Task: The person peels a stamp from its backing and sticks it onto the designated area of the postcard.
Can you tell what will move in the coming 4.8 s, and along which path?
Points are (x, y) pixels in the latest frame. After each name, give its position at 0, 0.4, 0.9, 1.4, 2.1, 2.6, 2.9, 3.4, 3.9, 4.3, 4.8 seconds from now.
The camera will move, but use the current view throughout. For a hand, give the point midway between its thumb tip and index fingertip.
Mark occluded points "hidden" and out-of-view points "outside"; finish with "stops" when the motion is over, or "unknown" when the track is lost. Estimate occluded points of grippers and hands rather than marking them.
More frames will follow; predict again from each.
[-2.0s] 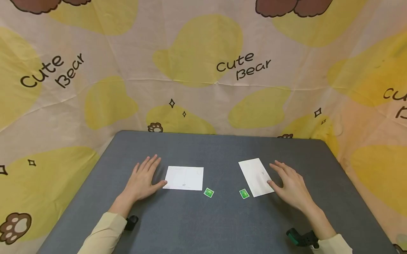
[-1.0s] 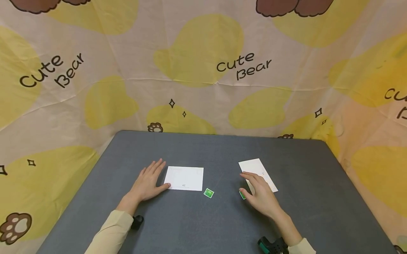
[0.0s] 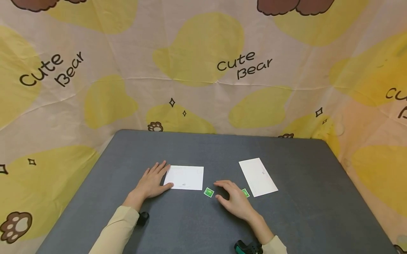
green postage stamp: (209, 192) (209, 192) (209, 192) (208, 193) (209, 192) (208, 191) (208, 190) (211, 189) (214, 188) (218, 184) (221, 182)
right hand: (212, 191) (209, 192) (207, 194) (206, 194) (206, 194) (206, 194) (207, 192) (210, 189) (213, 186) (217, 182) (222, 179)

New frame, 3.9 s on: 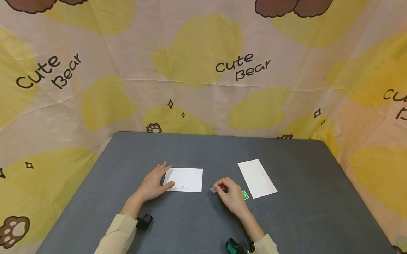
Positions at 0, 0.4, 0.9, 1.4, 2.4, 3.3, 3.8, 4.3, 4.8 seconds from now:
green postage stamp: (213, 190) (217, 186) (220, 184) (223, 182) (222, 183) (220, 178) (220, 179) (219, 182) (219, 183)
left hand: (170, 175) (179, 177) (191, 178) (203, 178) (216, 185) (214, 182) (215, 182) (217, 184) (217, 186)
right hand: (212, 187) (216, 183) (221, 181) (224, 178) (222, 179) (222, 180) (220, 182) stops

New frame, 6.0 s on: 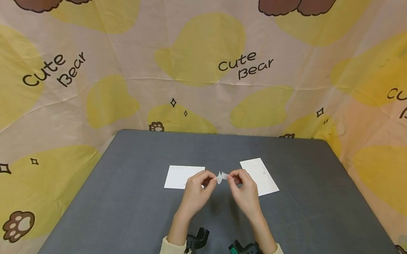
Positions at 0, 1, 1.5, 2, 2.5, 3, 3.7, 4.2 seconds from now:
small pale stamp backing paper: (225, 176) (225, 178) (224, 182) (227, 187) (229, 189) stops
right hand: (227, 178) (229, 181) (227, 186) (227, 188) (227, 186) (225, 182) (222, 178) (222, 179)

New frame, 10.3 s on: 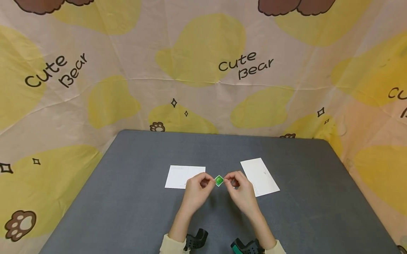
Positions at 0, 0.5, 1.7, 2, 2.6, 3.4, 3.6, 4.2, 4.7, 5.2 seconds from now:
green postage stamp: (219, 181) (220, 182) (221, 184) (221, 184) (220, 184) (219, 184) (218, 185) (213, 181) (210, 177) (208, 175)
left hand: (212, 183) (213, 186) (182, 175) (175, 174) unknown

